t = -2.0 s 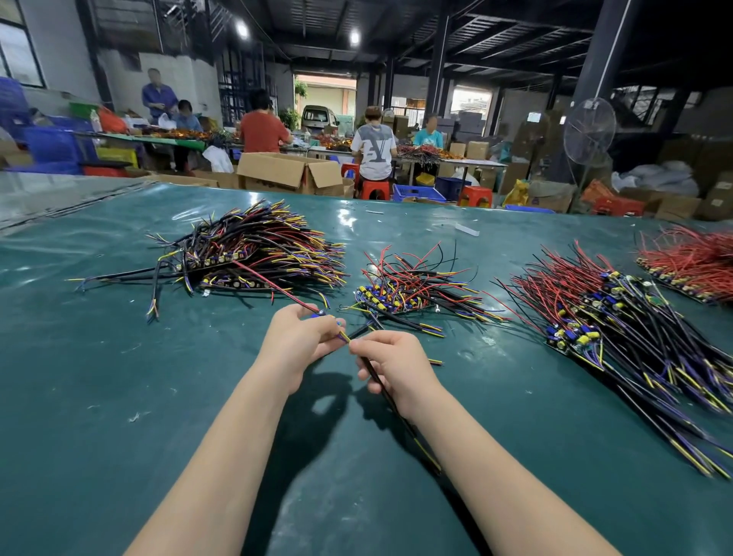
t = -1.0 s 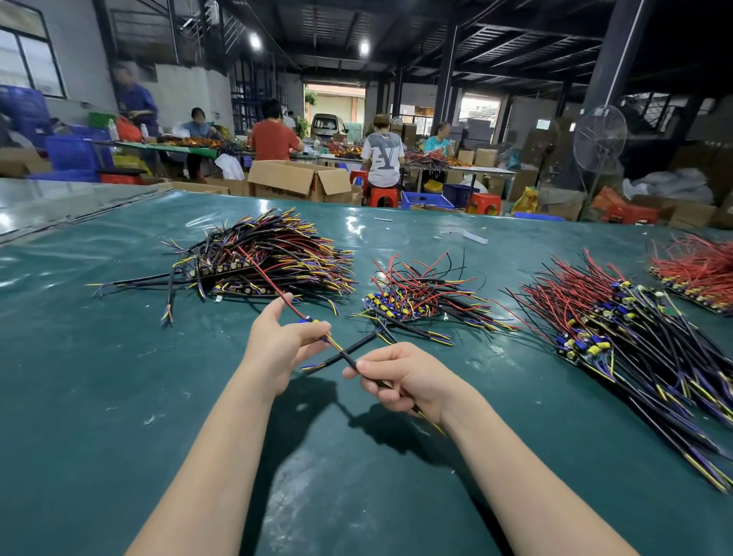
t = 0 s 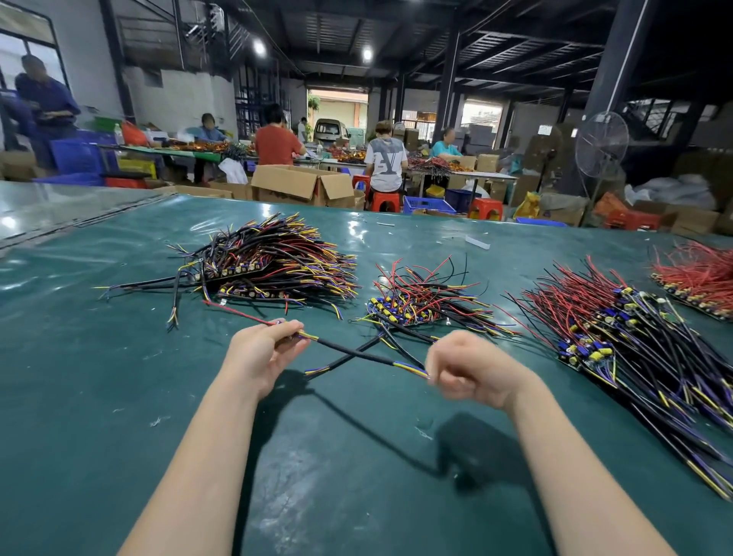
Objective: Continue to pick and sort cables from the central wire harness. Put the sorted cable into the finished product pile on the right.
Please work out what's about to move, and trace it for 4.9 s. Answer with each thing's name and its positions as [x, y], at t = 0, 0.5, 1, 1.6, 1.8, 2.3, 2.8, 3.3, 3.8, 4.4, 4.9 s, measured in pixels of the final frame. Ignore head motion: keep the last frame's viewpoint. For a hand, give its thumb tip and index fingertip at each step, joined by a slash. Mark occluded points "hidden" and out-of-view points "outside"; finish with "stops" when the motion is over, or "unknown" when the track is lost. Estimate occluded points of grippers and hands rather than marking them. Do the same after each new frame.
small circuit module with red and black leads: [284, 330] [371, 336] [356, 360] [457, 330] [517, 286] [562, 335] hidden hidden hidden hidden hidden
bunch of wired circuit modules: [419, 306] [419, 306] [419, 306] [419, 306] [419, 306] [419, 306] [409, 314] [376, 362] [378, 346] [388, 345] [378, 342]
left hand: [299, 324]/[293, 321] [382, 339]/[390, 335] [329, 320]/[343, 333] [233, 325]/[268, 308] [240, 321]/[273, 309] [266, 317]/[287, 316] [296, 322]/[308, 322] [346, 352]/[333, 347] [362, 350]/[359, 340] [355, 330]/[369, 328] [344, 296]/[372, 318]
right hand: [416, 360]/[433, 381] [371, 342]/[359, 322] [350, 361]/[356, 352] [443, 325]/[454, 330] [509, 278]/[520, 292] [506, 324]/[523, 319] [378, 378]/[381, 384] [405, 357]/[411, 351] [408, 339]/[415, 331] [400, 319]/[403, 319] [391, 324]/[401, 314]

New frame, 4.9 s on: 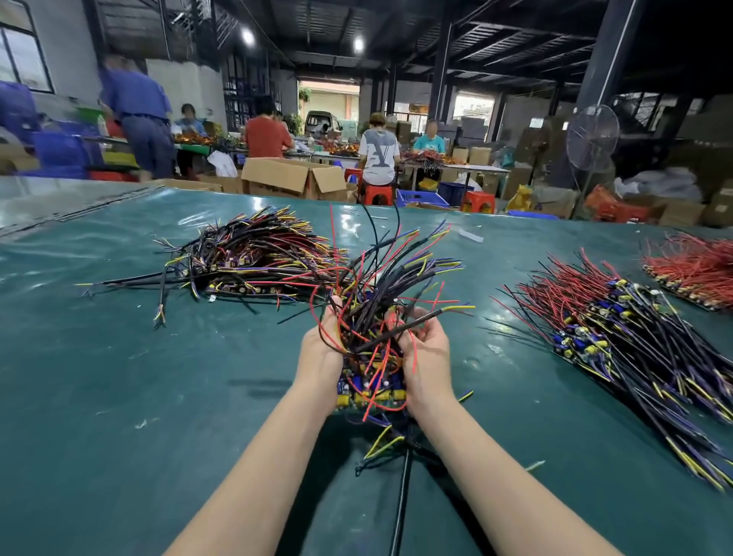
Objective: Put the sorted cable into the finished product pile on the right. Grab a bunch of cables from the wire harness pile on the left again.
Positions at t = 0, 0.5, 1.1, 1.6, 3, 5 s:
bunch of wired circuit modules: [372, 338] [373, 341] [373, 344] [409, 334] [422, 311] [422, 311]
strip of wired circuit modules: hidden hidden hidden [320, 346] [311, 363] [363, 362]
strip of wired circuit modules: hidden hidden hidden [332, 349] [323, 363] [375, 360]
left hand: [337, 291]/[366, 313] [327, 288]/[349, 319] [331, 288]/[365, 318] [292, 291]/[326, 318] [321, 303]/[327, 355] [352, 301]/[364, 353]
right hand: [385, 320]/[396, 309] [382, 306]/[367, 326] [385, 307]/[368, 325] [404, 296]/[392, 319] [446, 322]/[464, 290] unknown

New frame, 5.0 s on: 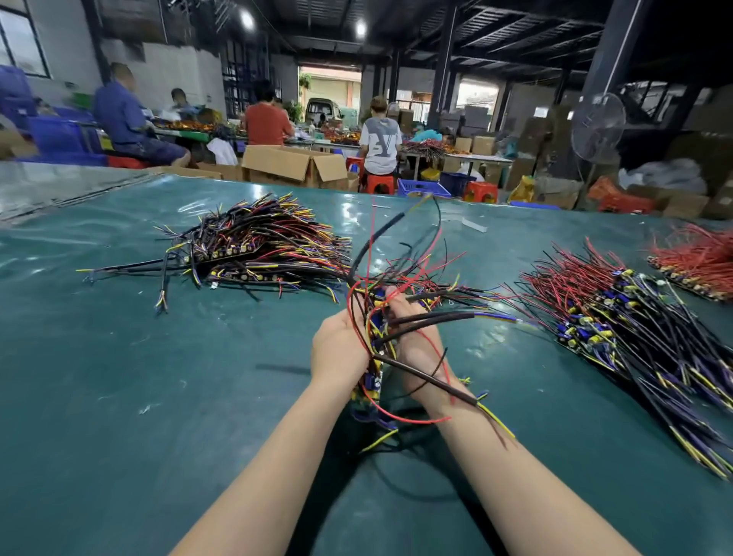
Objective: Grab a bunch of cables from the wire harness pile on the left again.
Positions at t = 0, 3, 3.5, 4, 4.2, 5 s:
strip of wired circuit modules: [366, 350] [398, 369] [393, 376] [351, 356] [311, 341] [253, 335]
strip of wired circuit modules: [378, 347] [407, 358] [406, 362] [369, 353] [375, 353] [358, 320]
left hand: [355, 288]/[367, 340] [397, 301]/[384, 347] [389, 305]/[382, 356] [340, 289]/[341, 345] [293, 272]/[317, 315] [342, 304]/[360, 302]

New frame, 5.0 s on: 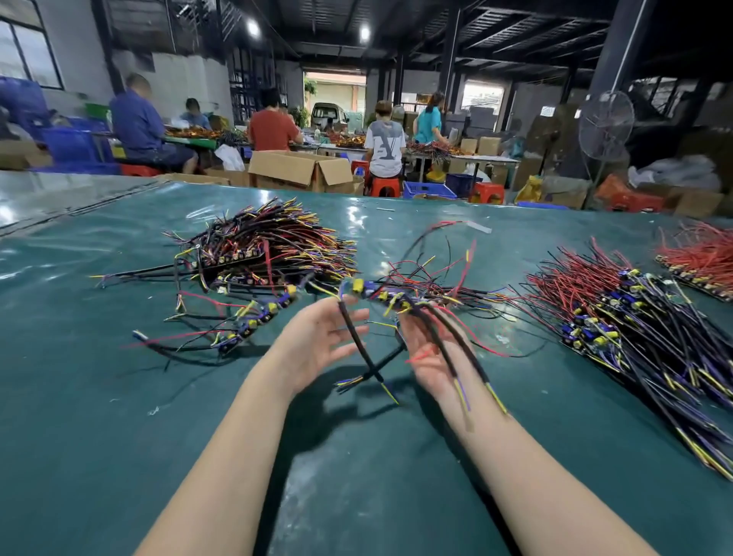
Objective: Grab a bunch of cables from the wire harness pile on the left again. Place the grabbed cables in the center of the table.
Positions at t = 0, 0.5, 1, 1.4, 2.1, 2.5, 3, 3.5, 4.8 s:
strip of wired circuit modules: [361, 323] [351, 304] [345, 316] [333, 313] [280, 320] [270, 310] [240, 313] [244, 333] [244, 333]
small circuit module with red and black leads: hidden hidden hidden [384, 320] [402, 323] [405, 328] [419, 321] [436, 325] [390, 359]
left hand: [345, 307]/[362, 304] [342, 289]/[358, 307] [373, 316]/[373, 314] [363, 311]/[369, 313] [308, 299]/[318, 309] [280, 313]/[272, 303] [244, 324]/[226, 277] [193, 300]/[168, 289] [383, 350]/[407, 353]

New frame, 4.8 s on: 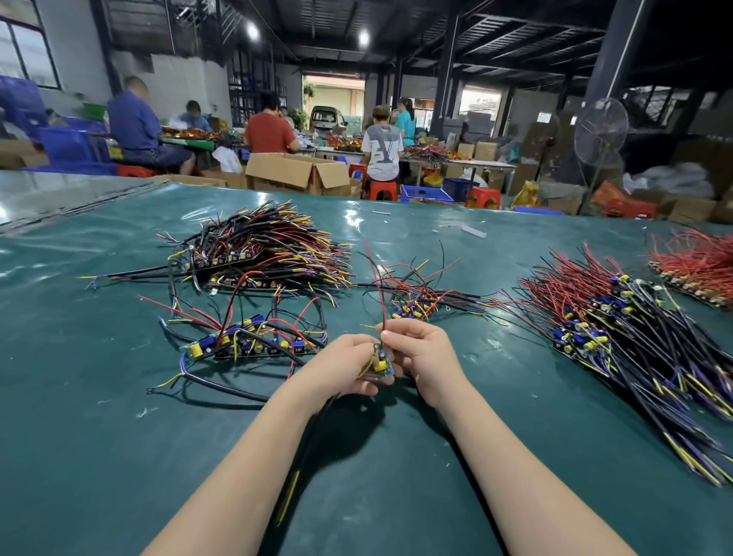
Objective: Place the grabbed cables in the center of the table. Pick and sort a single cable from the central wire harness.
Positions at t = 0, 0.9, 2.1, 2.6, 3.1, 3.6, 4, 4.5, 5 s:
small circuit module with red and black leads: [380, 362] [370, 361] [365, 388] [364, 391] [366, 368] [355, 386] [347, 374] [343, 372] [331, 375]
left hand: [373, 353]/[397, 357] [372, 350]/[380, 349] [370, 373]/[381, 385] [376, 375]/[384, 389] [379, 348]/[381, 353] [370, 370]/[375, 376] [366, 357]/[368, 369] [369, 356]/[350, 379] [353, 366]/[353, 380]
right hand: [378, 336]/[377, 331] [378, 332]/[377, 329] [371, 349]/[376, 346] [380, 328]/[384, 330] [399, 316]/[401, 312] [388, 325]/[391, 313] [408, 317]/[409, 309] [396, 315]/[404, 320] [405, 310]/[394, 318]

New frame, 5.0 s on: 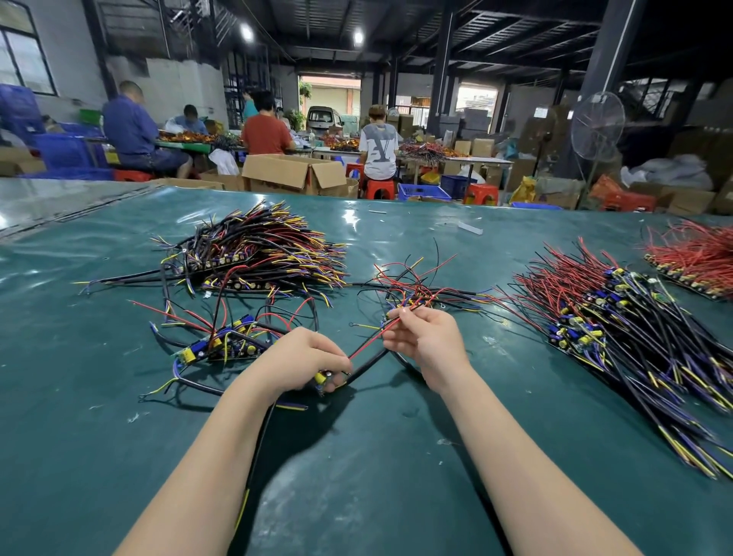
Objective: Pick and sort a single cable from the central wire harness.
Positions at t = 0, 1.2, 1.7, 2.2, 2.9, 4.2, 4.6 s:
left hand: [347, 365]/[347, 380] [357, 362]/[362, 374] [357, 363]/[360, 376] [359, 363]/[355, 389] [359, 367]/[358, 389] [364, 344]/[362, 371] [357, 356]/[360, 367]
right hand: [398, 308]/[387, 316] [399, 308]/[403, 308] [396, 311]/[405, 309] [404, 308]/[415, 306] [414, 300]/[416, 300] [369, 331]/[376, 328] [380, 326]/[391, 323]

